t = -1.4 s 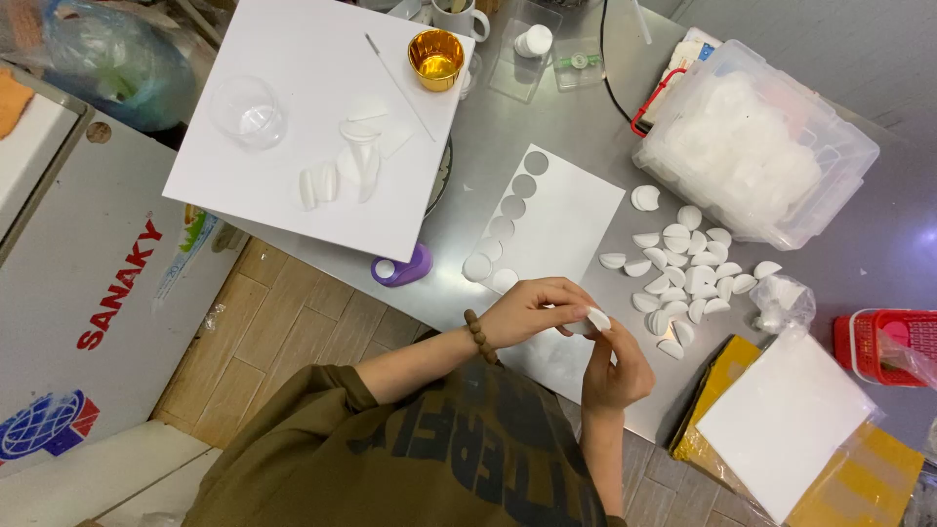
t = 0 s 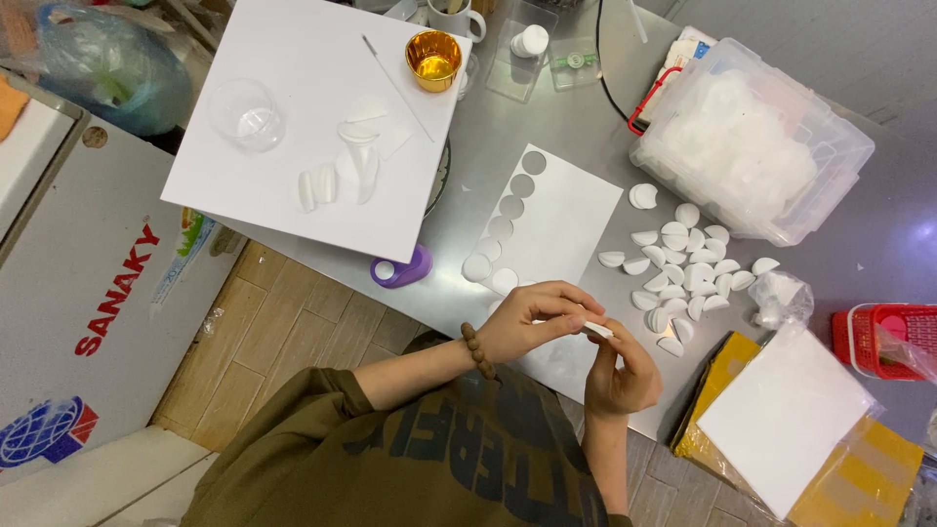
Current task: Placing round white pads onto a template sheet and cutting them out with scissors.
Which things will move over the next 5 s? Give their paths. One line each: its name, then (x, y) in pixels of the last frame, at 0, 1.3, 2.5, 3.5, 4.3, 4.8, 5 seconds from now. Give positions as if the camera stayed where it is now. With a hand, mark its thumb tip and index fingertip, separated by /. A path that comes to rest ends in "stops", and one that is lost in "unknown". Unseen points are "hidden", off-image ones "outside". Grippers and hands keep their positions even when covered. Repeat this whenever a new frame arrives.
round white pad: (599, 329) (610, 339) (611, 332) (625, 342) (626, 339) (620, 342) (615, 325)
round white pad: (591, 335) (594, 350) (590, 346) (546, 286) hidden hidden hidden
left hand: (579, 324)/(593, 326) (585, 329)/(611, 331) (580, 320)/(609, 325) (547, 270)/(560, 273) (466, 310)/(457, 299) (488, 273)/(476, 259) (488, 268)/(476, 264)
right hand: (605, 325)/(618, 334) (622, 338)/(632, 346) (611, 335)/(622, 356) (641, 345)/(675, 363) (635, 345)/(665, 360) (631, 347)/(659, 359) (629, 333)/(656, 340)

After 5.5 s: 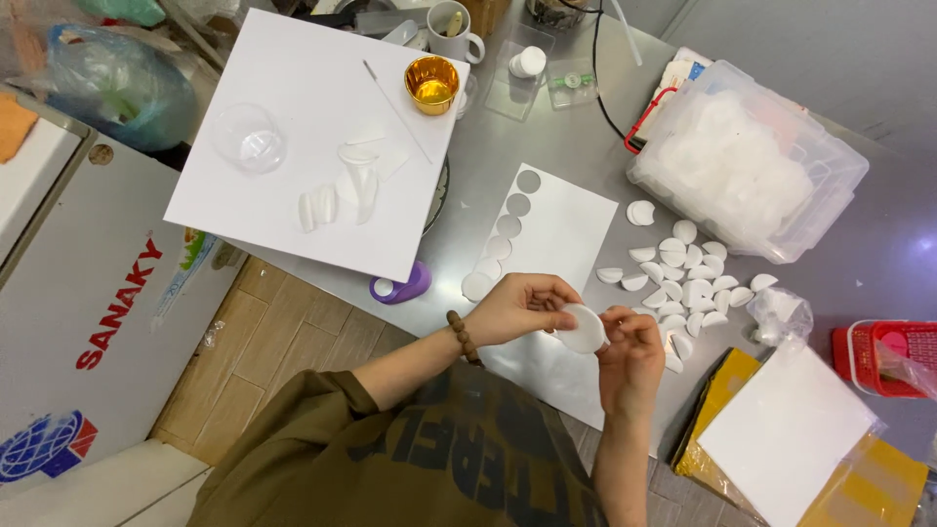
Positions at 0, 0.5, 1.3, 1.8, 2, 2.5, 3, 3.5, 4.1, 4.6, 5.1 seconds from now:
round white pad: (580, 328) (589, 361) (597, 369) (596, 373) (597, 374) (595, 376) (597, 376) (601, 376) (601, 353) (605, 344) (603, 344)
left hand: (571, 318)/(579, 301) (587, 364)/(577, 340) (578, 389)/(587, 370) (577, 393)/(583, 378) (578, 396)/(579, 381) (581, 409)/(584, 377) (585, 401)/(582, 376) (582, 389)/(589, 376) (586, 378)/(586, 358) (593, 343)/(570, 339) (587, 340)/(562, 337)
right hand: (639, 345)/(626, 329) (608, 372)/(572, 349) (647, 389)/(585, 348) (624, 380)/(586, 356) (632, 390)/(586, 359) (602, 398)/(583, 350) (597, 404)/(586, 346) (609, 394)/(596, 344) (597, 384)/(606, 336) (594, 348)/(599, 343) (591, 351)/(595, 341)

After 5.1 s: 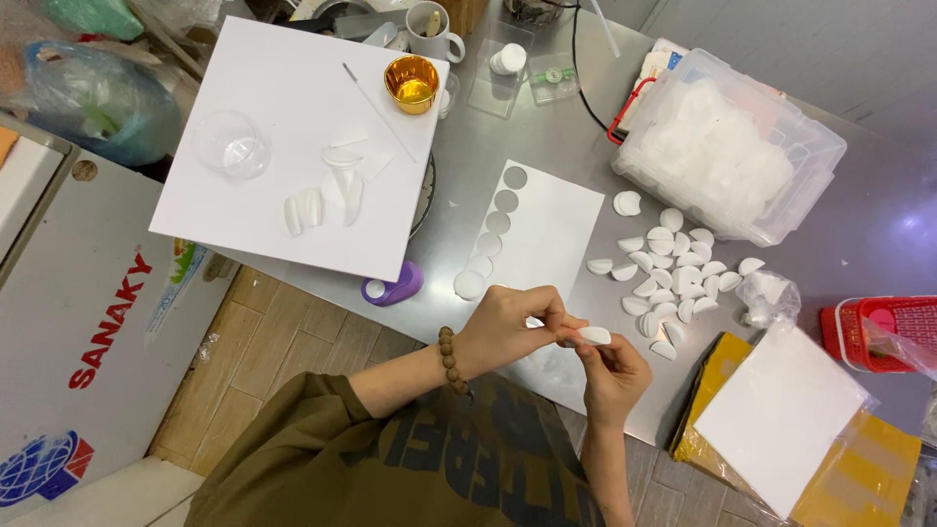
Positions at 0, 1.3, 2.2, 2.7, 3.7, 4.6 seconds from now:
round white pad: (593, 335) (597, 331) (573, 322) (570, 320) (563, 313) (581, 314)
left hand: (576, 331)/(551, 329) (581, 320)/(567, 318) (569, 318)/(561, 314) (568, 315)/(565, 310) (564, 315)/(562, 310) (564, 309)/(564, 303)
right hand: (582, 343)/(586, 334) (589, 335)/(600, 327) (571, 323)/(581, 324) (568, 324)/(580, 329) (563, 318)/(572, 316) (588, 319)/(590, 320)

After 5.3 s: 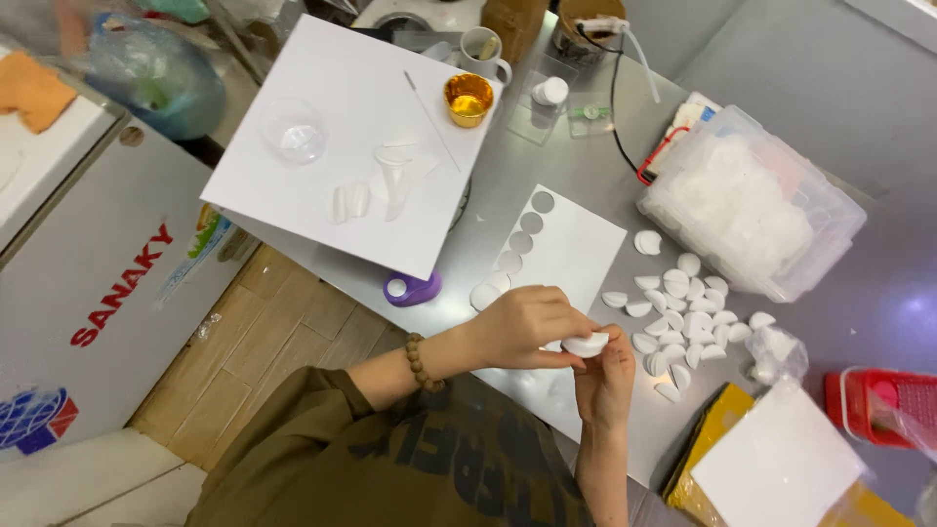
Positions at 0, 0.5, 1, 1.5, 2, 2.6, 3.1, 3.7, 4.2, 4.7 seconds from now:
round white pad: (584, 344) (485, 254) (402, 222) stops
round white pad: hidden (505, 351) (505, 351) (508, 342) (523, 368) (581, 358) (581, 359) (591, 331) (590, 333) (572, 322)
left hand: (581, 360)/(595, 328) (464, 267)/(466, 259) (497, 341)/(493, 335) (503, 348)/(502, 333) (519, 363)/(519, 350) (567, 366)/(577, 356) (568, 369)/(579, 357) (585, 327)/(580, 319) (581, 327)/(576, 317) (574, 316)/(569, 315)
right hand: (617, 345)/(596, 341) (587, 349)/(578, 352) (526, 355)/(530, 346) (513, 348)/(520, 346) (531, 379)/(513, 367) (599, 366)/(572, 335) (597, 367)/(569, 334) (591, 342)/(592, 335) (588, 341)/(591, 342) (564, 329)/(565, 328)

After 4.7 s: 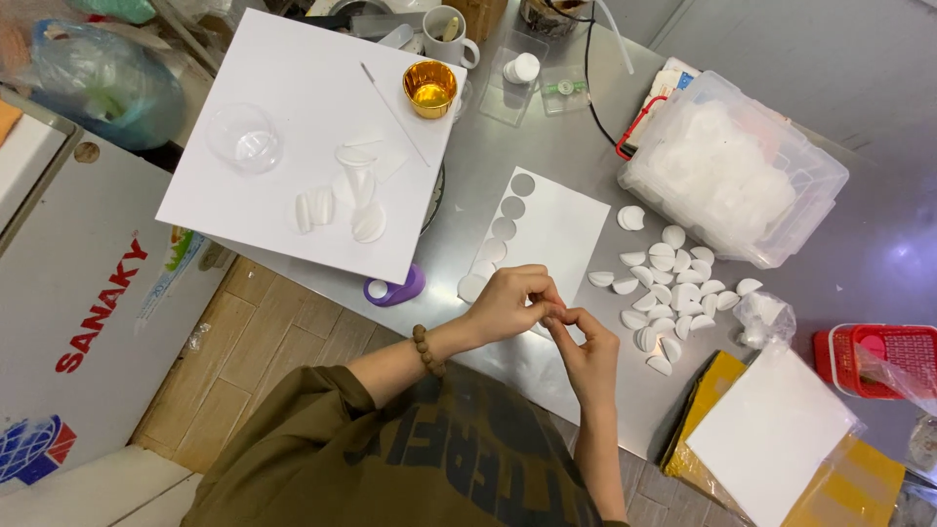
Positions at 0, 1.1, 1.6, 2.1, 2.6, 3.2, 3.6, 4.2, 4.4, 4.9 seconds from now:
round white pad: (558, 312) (540, 322) (460, 230) (354, 91) (352, 102) stops
stack of round white pads: (471, 288) (471, 288) (471, 288) (471, 288) (471, 288) (466, 272) (542, 163) (540, 73) (516, 84) (516, 84)
left hand: (558, 308)/(553, 307) (537, 327)/(523, 327) (454, 227)/(448, 220) (366, 67)/(334, 54) (474, 311)/(467, 293) (468, 282)/(468, 263) (539, 159)/(535, 149) (533, 59)/(537, 43) (534, 123)/(531, 105) (539, 299)/(528, 255)
right hand: (550, 320)/(551, 319) (542, 327)/(546, 320) (511, 307)/(509, 287) (572, 315)/(570, 301) (575, 309)/(584, 301) (518, 316)/(528, 307) (523, 311)/(534, 302) (536, 320)/(540, 314) (575, 295)/(583, 288) (565, 267)/(571, 263)

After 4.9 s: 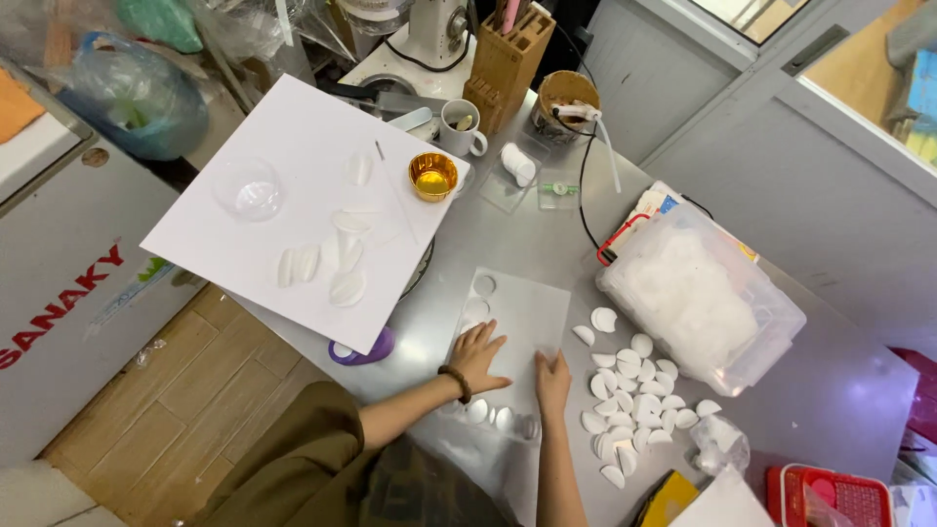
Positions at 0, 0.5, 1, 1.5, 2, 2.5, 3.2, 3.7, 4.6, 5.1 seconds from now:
white paper sheet with round cutouts: (512, 348) (564, 316) (614, 398) (584, 486) (511, 469) (451, 402) (489, 385) (563, 403) (542, 404) (533, 439)
left hand: (508, 383)/(503, 335) (515, 331)/(524, 319) (494, 384)/(506, 340) (495, 448)/(546, 399) (472, 416)/(482, 442) (377, 380)/(417, 397) (437, 384)/(464, 376) (474, 427)/(490, 412) (481, 409)/(495, 388) (476, 434)/(492, 410)
right hand: (539, 353)/(545, 349) (487, 445)/(507, 426) (606, 463)/(634, 436) (626, 515)/(630, 463) (552, 488)/(550, 442) (492, 409)/(492, 376) (532, 416)/(545, 388) (579, 447)/(598, 409) (662, 471)/(635, 396) (688, 460)/(661, 447)

